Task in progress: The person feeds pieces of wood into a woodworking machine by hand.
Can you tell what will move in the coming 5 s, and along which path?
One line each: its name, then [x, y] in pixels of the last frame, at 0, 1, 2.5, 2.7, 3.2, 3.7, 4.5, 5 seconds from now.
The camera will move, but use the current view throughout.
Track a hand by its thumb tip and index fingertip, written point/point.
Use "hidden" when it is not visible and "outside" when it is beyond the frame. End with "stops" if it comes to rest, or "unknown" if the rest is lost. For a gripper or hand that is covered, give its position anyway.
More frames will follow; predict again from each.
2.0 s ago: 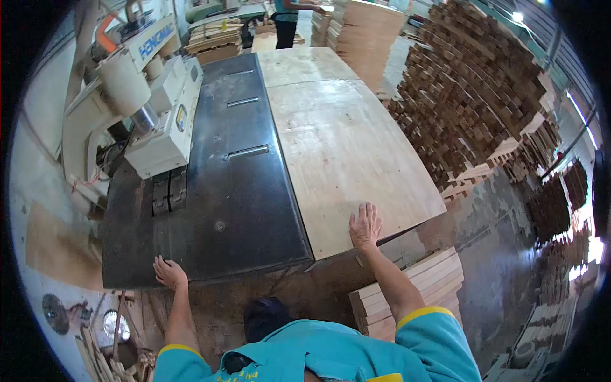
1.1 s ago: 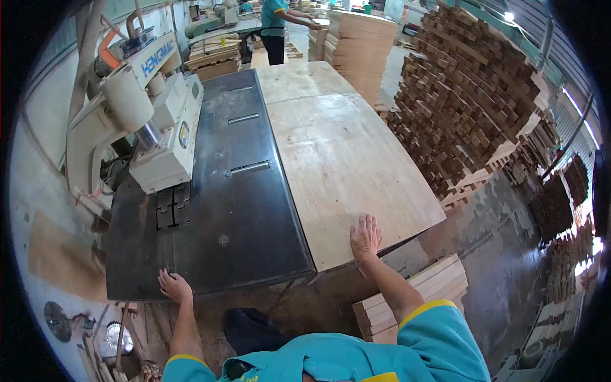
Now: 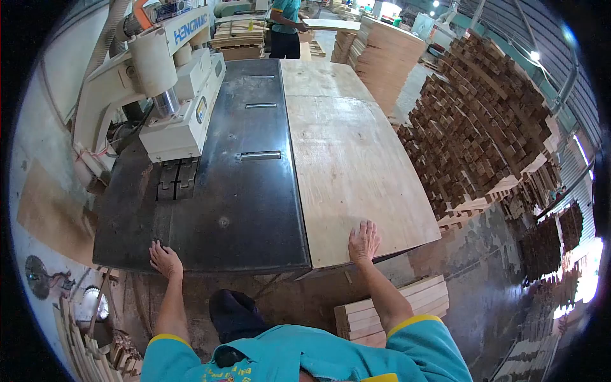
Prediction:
left hand: [164, 247]/[157, 242] [176, 241]/[171, 238] [163, 248]/[156, 243] stops

